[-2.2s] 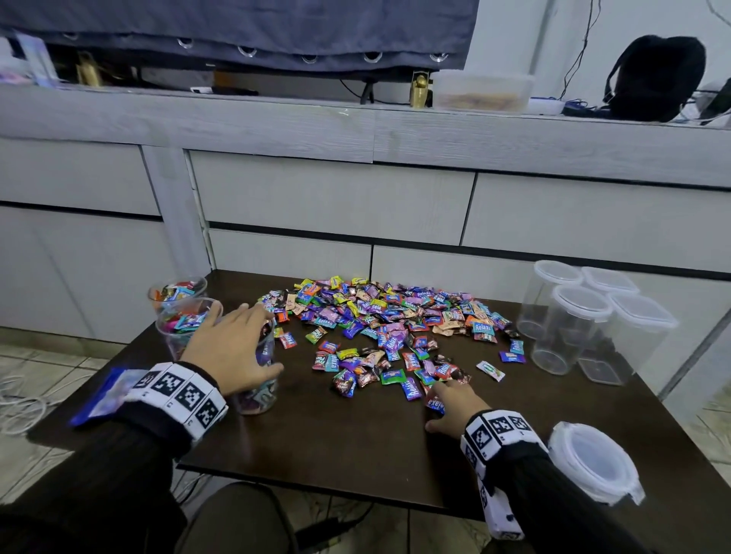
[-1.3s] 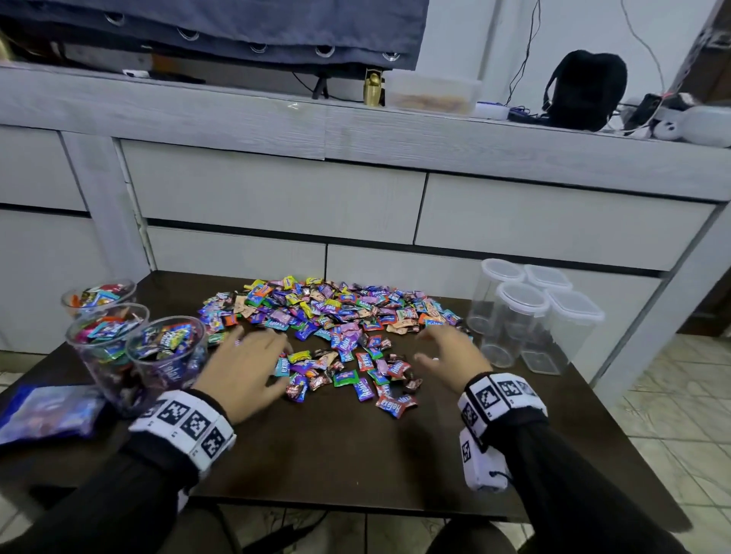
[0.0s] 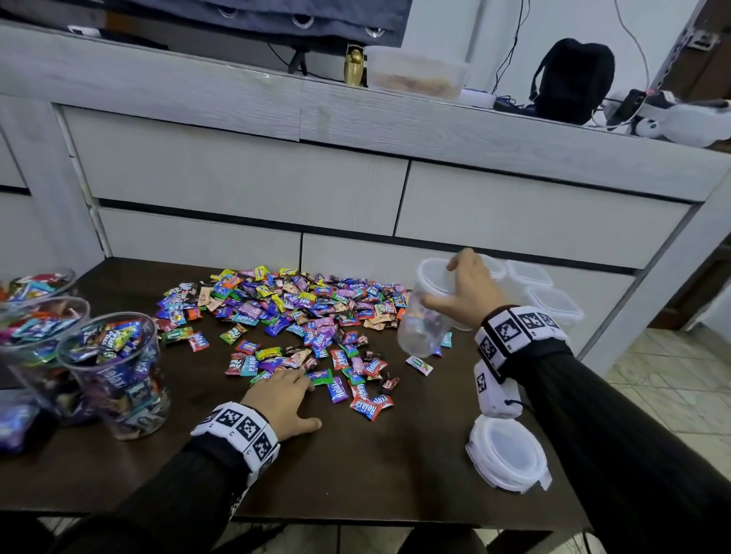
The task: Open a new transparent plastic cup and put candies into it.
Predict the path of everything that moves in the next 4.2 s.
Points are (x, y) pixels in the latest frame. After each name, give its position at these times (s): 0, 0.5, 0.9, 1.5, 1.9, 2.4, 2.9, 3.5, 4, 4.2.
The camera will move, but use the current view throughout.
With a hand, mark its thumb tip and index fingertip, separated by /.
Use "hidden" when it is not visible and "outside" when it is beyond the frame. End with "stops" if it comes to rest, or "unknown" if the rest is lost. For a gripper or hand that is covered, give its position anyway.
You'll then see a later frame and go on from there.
tall clear plastic cup: (428, 313) (335, 401) (329, 415) (349, 419) (349, 418) (343, 427) (344, 405) (343, 387) (344, 388) (343, 379)
round translucent plastic lid: (442, 276) (344, 355) (334, 374) (369, 390) (369, 386) (374, 422) (362, 367) (354, 370) (359, 364) (353, 353)
left hand: (323, 419)/(315, 382) (316, 434)/(317, 367) (323, 460)/(334, 362) (371, 456)/(369, 366) (369, 457)/(365, 359) (371, 460)/(372, 390) (369, 434)/(363, 367) (362, 423)/(329, 353) (373, 415)/(347, 344) (379, 399)/(349, 341)
right hand: (422, 298)/(448, 270) (333, 391)/(354, 342) (326, 416)/(341, 361) (370, 338)/(374, 369) (366, 334)/(366, 355) (320, 378)/(343, 389) (368, 312)/(379, 331) (373, 326)/(360, 363) (361, 318)/(372, 336) (322, 351)/(361, 333)

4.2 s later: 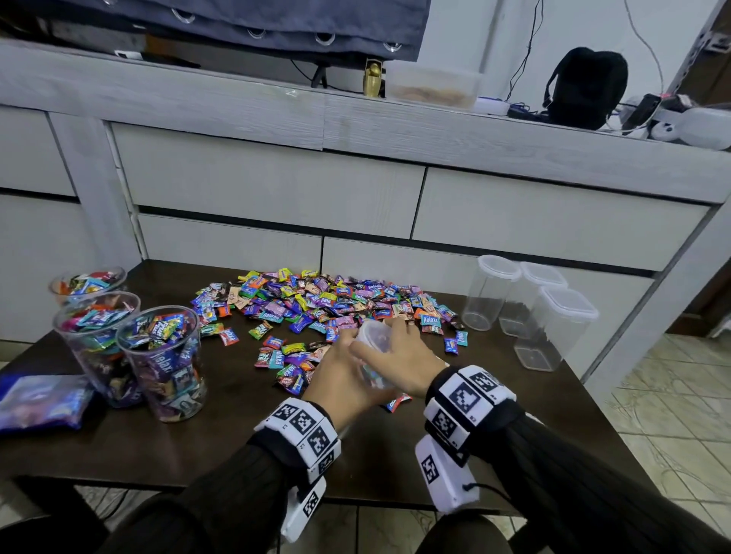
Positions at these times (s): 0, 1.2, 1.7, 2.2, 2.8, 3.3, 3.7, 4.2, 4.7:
tall clear plastic cup: (365, 371) (358, 375) (357, 400) (359, 408) stops
round translucent plastic lid: (375, 346) (501, 360) (512, 432) (497, 445) stops
left hand: (399, 388)/(371, 335) (384, 405)/(368, 337) (366, 429)/(360, 347) (313, 370)/(277, 334) (339, 325)/(303, 315) (259, 309)/(197, 315) (318, 323)/(268, 309) (336, 355)/(329, 312) (342, 345)/(333, 312)
right hand: (347, 342)/(381, 328) (473, 372)/(502, 336) (482, 439)/(521, 390) (394, 405)/(435, 356) (356, 366)/(381, 332) (399, 333)/(436, 316) (372, 331)/(399, 310) (344, 352)/(356, 317) (338, 353)/(349, 322)

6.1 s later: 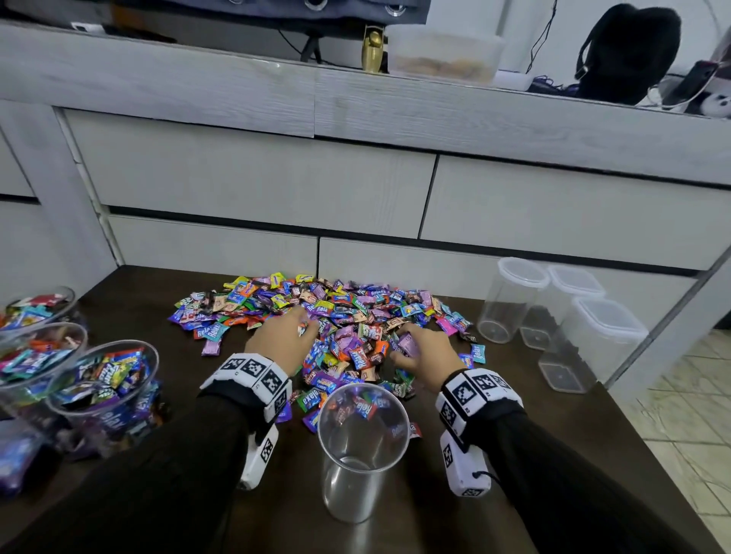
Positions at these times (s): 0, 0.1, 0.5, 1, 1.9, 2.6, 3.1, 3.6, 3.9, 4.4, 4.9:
tall clear plastic cup: (359, 452) (359, 452) (359, 452) (359, 452) (359, 452) (352, 475) (354, 467) (355, 468) (355, 465) (360, 456) (361, 456)
handful of wrapped candies: (299, 331) (297, 313) (356, 337) (377, 396) (385, 411) (346, 527) (346, 527) hidden hidden hidden hidden
handful of wrapped candies: (407, 345) (411, 336) (429, 314) (420, 320) (430, 327) (362, 368) (356, 390) (348, 398) (346, 390) (357, 476) (357, 476)
left hand: (315, 318)/(301, 323) (317, 297)/(305, 304) (379, 323)/(364, 325) (410, 393)/(396, 369) (415, 415)/(396, 400) (384, 504)/(358, 338) (379, 483)/(365, 397) (383, 484)/(367, 393) (379, 484)/(365, 393) (384, 485)/(368, 375) (359, 493)/(360, 372)
right hand: (389, 350)/(397, 333) (395, 341)/(403, 325) (404, 321)/(413, 305) (392, 335)/(403, 312) (402, 343)/(416, 324) (335, 399)/(336, 371) (340, 423)/(335, 407) (330, 428)/(345, 422) (328, 423)/(340, 418) (342, 374)/(345, 384) (383, 350)/(374, 349)

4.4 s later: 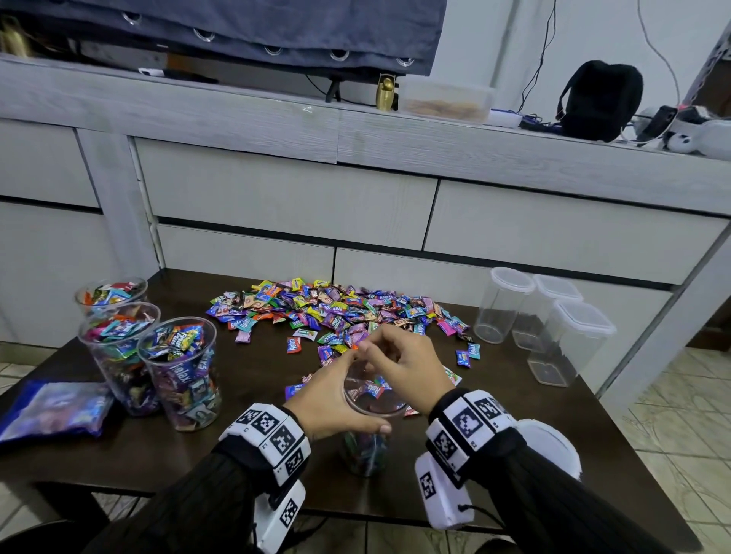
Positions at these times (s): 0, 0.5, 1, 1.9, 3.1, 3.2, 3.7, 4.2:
handful of wrapped candies: hidden hidden hidden (336, 362) (339, 352) (338, 345) (332, 327) (383, 315)
handful of wrapped candies: hidden hidden hidden (363, 362) (378, 348) (381, 343) (402, 346) (422, 314)
left hand: (392, 426)/(379, 349) (375, 417)/(373, 347) (328, 399)/(290, 351) (352, 379)/(353, 343) (346, 354)/(341, 339) (345, 344)/(339, 330) (343, 322)/(327, 309) (397, 313)/(388, 322)
right hand: (361, 342)/(362, 351) (393, 324)/(386, 324) (400, 394)/(449, 370) (352, 371)/(354, 340) (371, 358)/(375, 339) (373, 352)/(376, 330) (389, 356)/(394, 341) (403, 320)/(410, 308)

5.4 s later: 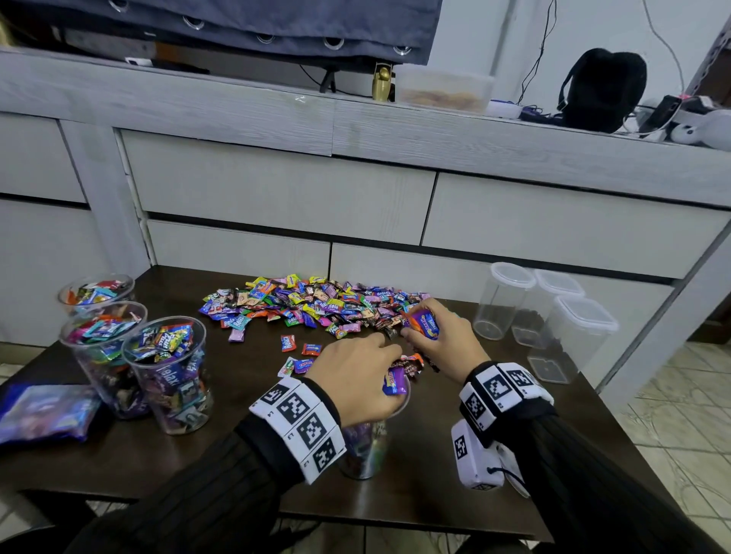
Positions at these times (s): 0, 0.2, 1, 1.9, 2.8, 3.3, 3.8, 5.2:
tall clear plastic cup: (368, 432) (368, 432) (368, 424) (365, 423) (370, 414) (370, 424) stops
handful of wrapped candies: (394, 380) (387, 383) (367, 430) hidden hidden hidden hidden hidden
handful of wrapped candies: (423, 323) (423, 323) (427, 317) (361, 369) (370, 404) stops
left hand: (407, 384)/(396, 356) (390, 382)/(394, 348) (421, 379)/(399, 358) (390, 423)/(373, 361) (382, 429)/(379, 358) (327, 372)/(286, 330) (316, 351)/(277, 306) (347, 362)/(334, 315)
right hand: (402, 329)/(410, 315) (401, 328)/(410, 314) (405, 319)/(413, 307) (349, 380)/(349, 362) (372, 345)/(375, 335) (386, 398)/(417, 343) (359, 366)/(389, 323) (358, 362)/(372, 329)

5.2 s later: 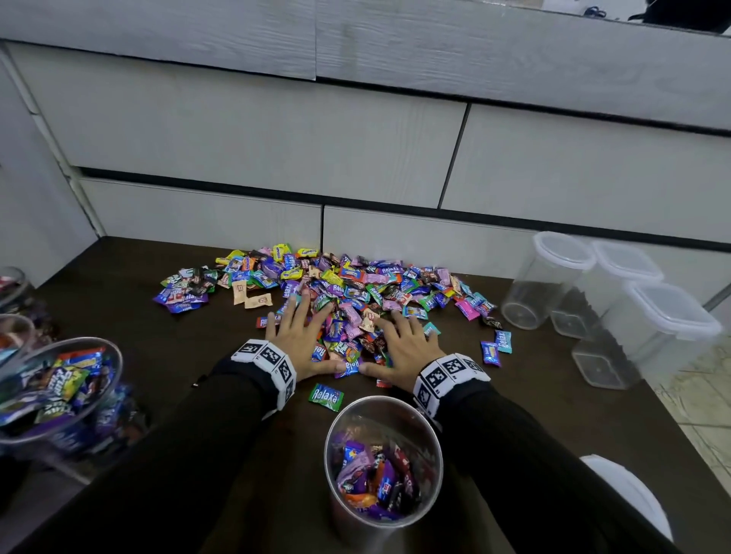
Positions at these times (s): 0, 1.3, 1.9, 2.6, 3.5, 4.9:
handful of wrapped candies: (314, 337) (328, 325) (389, 324) (409, 432) (405, 446) (379, 552)
handful of dark wrapped candies: (386, 346) (406, 353) (445, 353) (446, 358) (445, 360) (374, 429)
left hand: (344, 364)/(328, 302) (340, 322)/(328, 298) (409, 324)/(392, 314) (438, 446)/(420, 397) (432, 449)/(406, 445) (425, 532)/(390, 383)
right hand: (358, 366)/(376, 319) (407, 362)/(416, 349) (443, 365)/(451, 357) (432, 369)/(442, 362) (432, 369)/(442, 362) (367, 456)/(362, 392)

